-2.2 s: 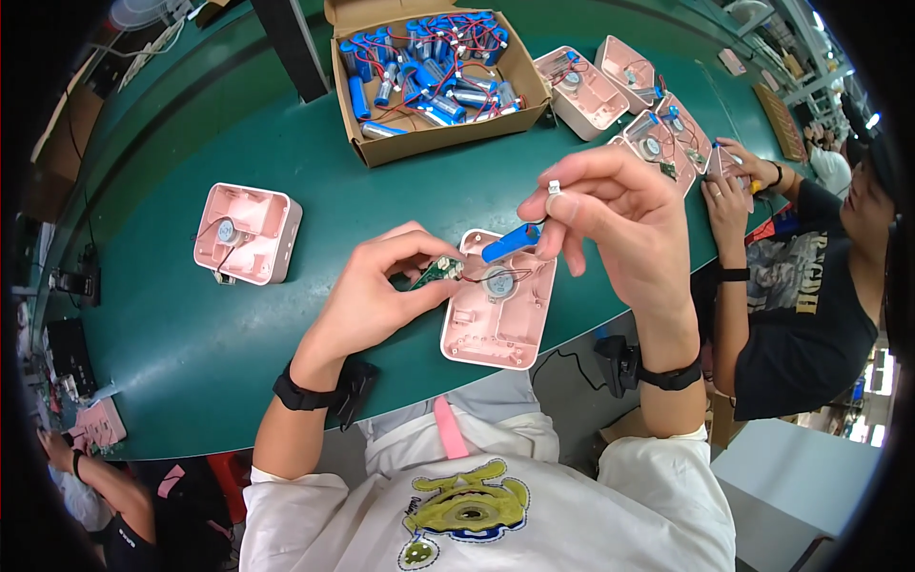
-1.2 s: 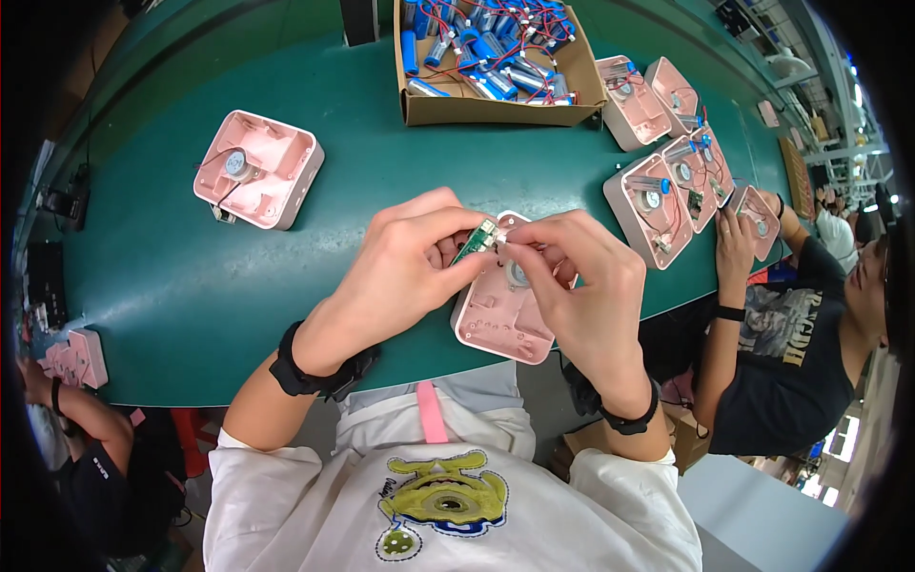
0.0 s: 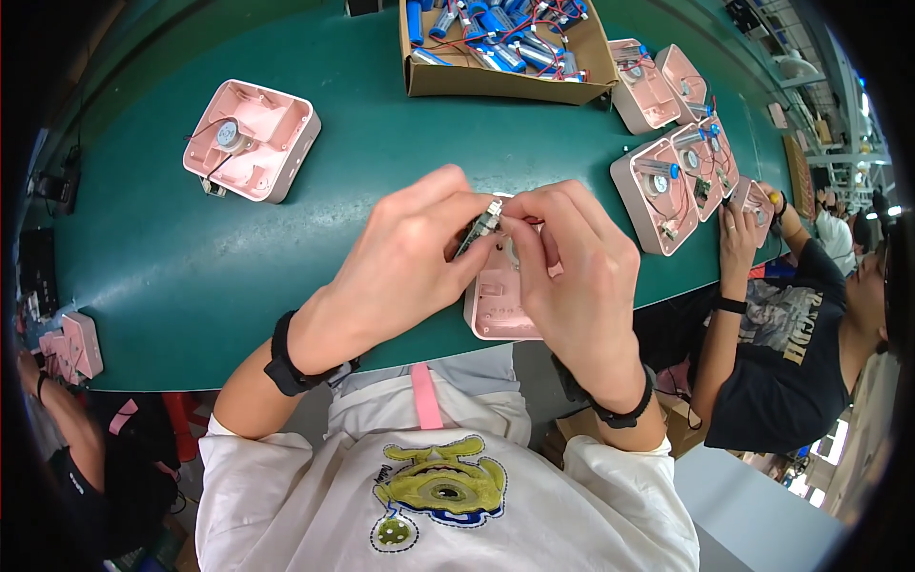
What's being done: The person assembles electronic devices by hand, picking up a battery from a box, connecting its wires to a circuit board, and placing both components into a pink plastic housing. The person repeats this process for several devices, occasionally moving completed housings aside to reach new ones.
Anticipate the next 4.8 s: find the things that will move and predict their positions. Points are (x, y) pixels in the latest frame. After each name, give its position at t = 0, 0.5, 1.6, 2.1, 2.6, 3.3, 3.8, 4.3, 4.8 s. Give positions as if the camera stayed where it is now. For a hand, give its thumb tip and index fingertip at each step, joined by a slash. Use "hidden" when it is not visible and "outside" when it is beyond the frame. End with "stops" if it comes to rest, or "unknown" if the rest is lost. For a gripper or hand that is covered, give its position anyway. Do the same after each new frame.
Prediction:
pink plastic housing: (506, 275) (523, 270) (516, 257) (553, 222) (599, 214) (658, 179) stops
pink plastic housing: (252, 140) (252, 140) (252, 140) (252, 140) (252, 140) (262, 149) (488, 267) (503, 271) (503, 271)
blue battery with wires: (541, 204) (530, 214) (499, 255) (662, 174) stops
green circuit board: (479, 229) (488, 299) (644, 212) stops
green circuit board: (213, 187) (213, 187) (213, 187) (213, 187) (213, 187) (213, 187) (213, 187) (442, 239) (439, 206)
left hand: (486, 242)/(487, 216) (495, 280)/(500, 260) (471, 265)/(508, 237) (484, 226)/(467, 222) (468, 221)/(455, 217) (292, 219)/(288, 204) (417, 330)/(439, 320) (441, 249)/(469, 219) (450, 226)/(454, 207)
right hand: (525, 226)/(524, 210) (485, 339)/(536, 269) (505, 322)/(541, 253) (544, 283)/(596, 229) (590, 272)/(634, 229) (656, 254)/(683, 222) (504, 225)/(504, 206) (579, 205)/(565, 185) (603, 210)/(591, 203)

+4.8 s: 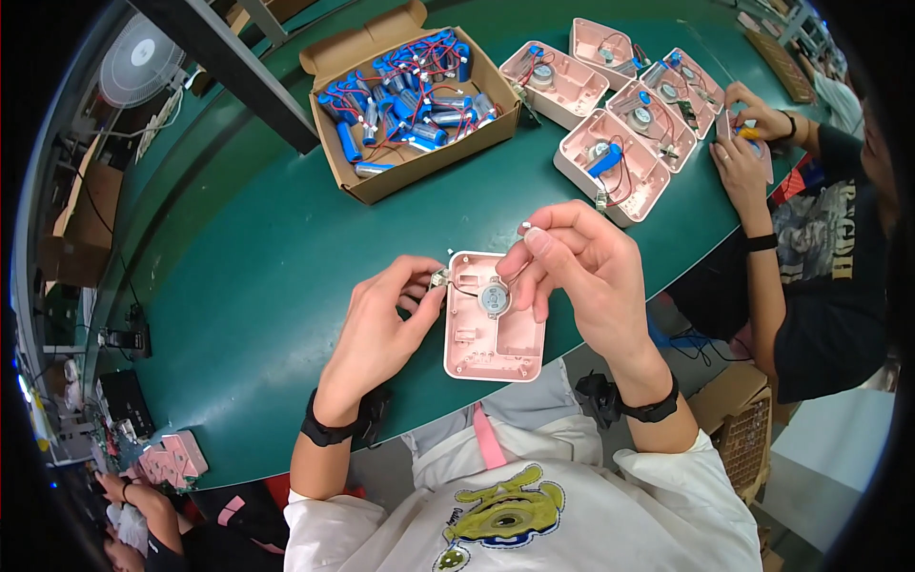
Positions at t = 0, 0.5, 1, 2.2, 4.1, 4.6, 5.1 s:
blue battery with wires: hidden hidden hidden hidden (493, 230) (487, 238) (473, 250)
green circuit board: (436, 279) (442, 288) (437, 291) (433, 294) (442, 286) (433, 295) (433, 309)
right hand: (532, 238)/(525, 235) (468, 284)/(474, 278) (465, 286)/(470, 277) (486, 220)/(482, 204) (474, 282)/(471, 275) (475, 286)/(461, 281) (481, 296)/(464, 293)

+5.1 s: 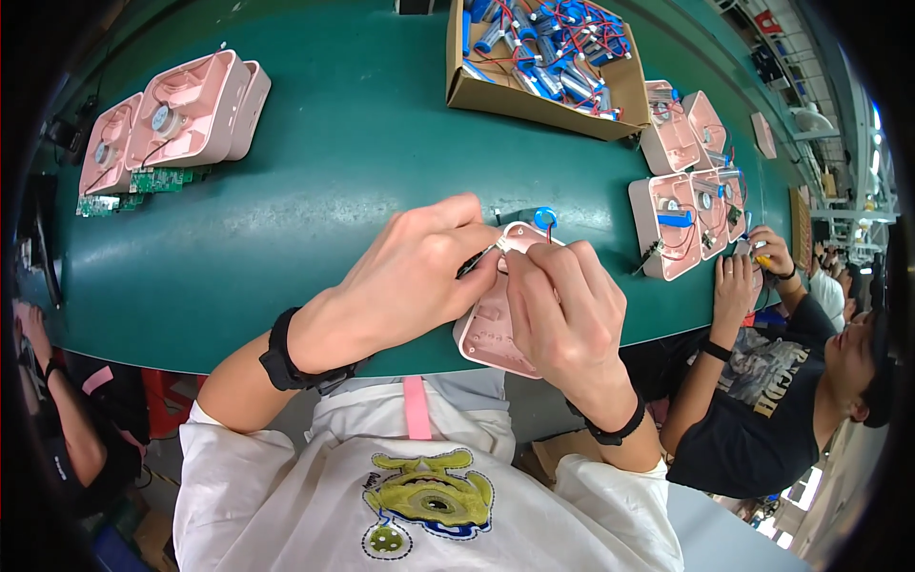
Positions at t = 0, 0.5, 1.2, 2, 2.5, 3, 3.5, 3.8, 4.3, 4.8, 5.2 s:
pink plastic housing: (503, 303) (503, 303) (503, 303) (503, 303) (503, 303) (498, 274) (581, 230) (639, 224) (657, 215) stops
blue battery with wires: (530, 217) (532, 210) (538, 212) (555, 209) (513, 250) (661, 181) stops
green circuit board: (479, 257) (501, 247) (503, 235) (471, 243) (489, 338) (658, 244) stops
green circuit board: (166, 179) (166, 179) (166, 179) (166, 179) (166, 179) (166, 179) (166, 179) (166, 179) (166, 179) (166, 179) (135, 190)
left hand: (486, 258)/(505, 236) (480, 258)/(498, 238) (484, 248)/(506, 229) (480, 255)/(487, 237) (488, 333)/(469, 316) (469, 250)/(470, 226) (436, 214)/(437, 192) (278, 152)/(274, 131) (146, 96)/(154, 60) (172, 84)/(187, 73) (179, 88)/(208, 66)
right hand: (524, 268)/(520, 258) (523, 259)/(515, 246) (521, 247)/(524, 242) (560, 225)/(565, 186) (532, 262)/(534, 227) (466, 336)/(546, 255) (568, 285)/(626, 232) (625, 258)/(669, 214) (640, 271)/(696, 230) (562, 318)/(581, 292) (554, 321)/(569, 295)

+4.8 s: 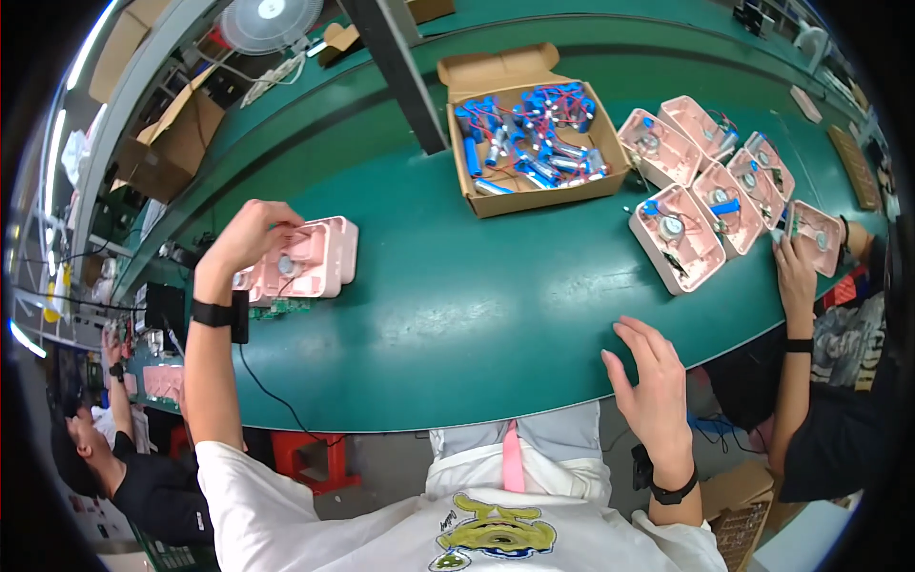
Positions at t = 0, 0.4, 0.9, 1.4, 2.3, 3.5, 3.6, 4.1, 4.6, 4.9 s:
pink plastic housing: (303, 259) (312, 260) (467, 332) (526, 333) (544, 323) stops
green circuit board: (290, 305) (281, 302) (412, 344) (472, 343) (489, 330) (509, 311) stops
left hand: (290, 233)/(299, 225) (297, 237)/(314, 222) (461, 314)/(490, 296) (536, 320)/(543, 307) (494, 326)/(487, 308) (513, 319)/(507, 299) stops
right hand: (615, 358)/(624, 331) (606, 362)/(613, 336) (552, 361)/(556, 328) (580, 350)/(580, 329) (571, 334)/(558, 319) (530, 307)/(538, 308) (531, 309)/(539, 310) (530, 310)/(536, 308) (538, 308)/(546, 307) (604, 163)/(613, 163)

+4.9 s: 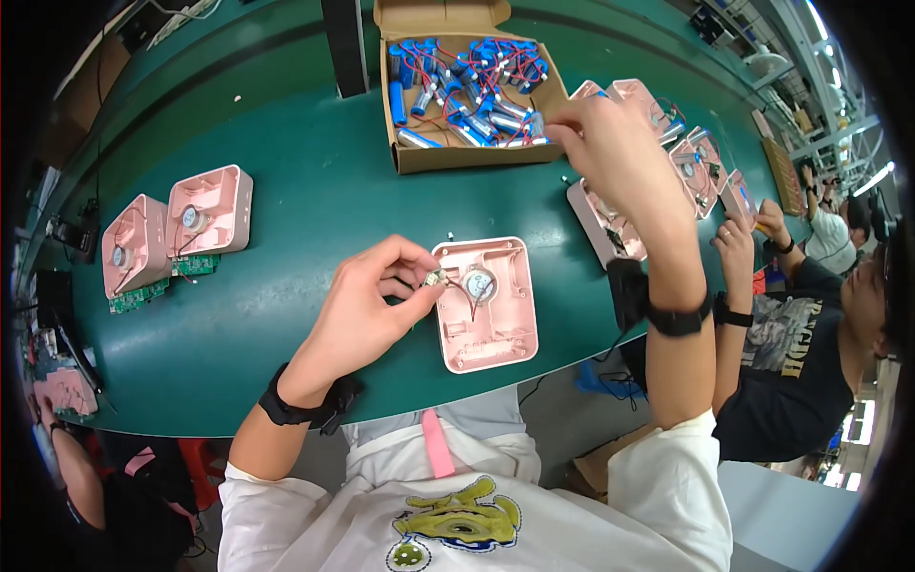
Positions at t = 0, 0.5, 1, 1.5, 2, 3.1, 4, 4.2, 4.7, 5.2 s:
pink plastic housing: (485, 305) (485, 305) (485, 305) (485, 305) (485, 305) (485, 305) (556, 258) (574, 244) (592, 232) (592, 232)
pink plastic housing: (210, 213) (210, 213) (210, 213) (210, 213) (210, 213) (210, 213) (210, 213) (210, 213) (240, 211) (423, 290)
blue battery with wires: (538, 127) (525, 121) (522, 162) (517, 203) (478, 241) hidden (582, 192) stops
green circuit board: (432, 280) (432, 278) (429, 281) (422, 281) (430, 275) (442, 282) hidden hidden (589, 267) (589, 267)
green circuit board: (194, 265) (194, 265) (194, 265) (194, 265) (194, 265) (194, 265) (194, 265) (194, 265) (196, 253) (372, 256)
left hand: (437, 289)/(430, 270) (437, 288)/(431, 270) (434, 290)/(427, 274) (432, 286)/(428, 269) (431, 284)/(426, 268) (429, 294)/(419, 286) (432, 316)/(439, 293) (425, 295)/(423, 273) (264, 249)/(265, 242) (395, 371)/(408, 350)
right hand: (553, 125)/(560, 127) (559, 77)/(553, 78) (586, 103)/(563, 93) (584, 134)/(564, 120) (519, 200)/(510, 189) (455, 286)/(455, 287) (538, 315)/(538, 253) (557, 295)/(557, 237) (561, 309)/(577, 261) (423, 270)/(415, 246)

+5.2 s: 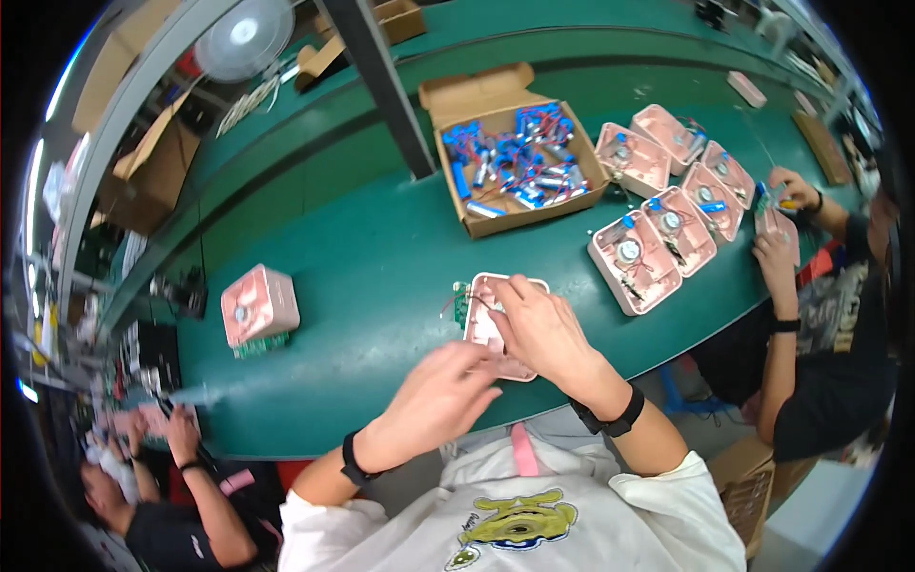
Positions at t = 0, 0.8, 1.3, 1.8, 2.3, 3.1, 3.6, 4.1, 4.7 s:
pink plastic housing: (503, 326) (538, 360) stops
green circuit board: (462, 303) (484, 314) (496, 312) (495, 329) (500, 329) (517, 313) (518, 318) stops
left hand: (485, 391)/(494, 373) (498, 321)/(498, 317) (500, 306)/(498, 305) (510, 293)/(509, 292) (509, 312)/(510, 306) (523, 322)/(524, 312) (522, 331)/(524, 313) stops
right hand: (503, 311)/(495, 292) (525, 296)/(524, 295) (538, 309)/(540, 306) (526, 312)/(531, 305) (535, 319)/(535, 314) (536, 324)/(543, 318) (541, 324)/(545, 316) stops

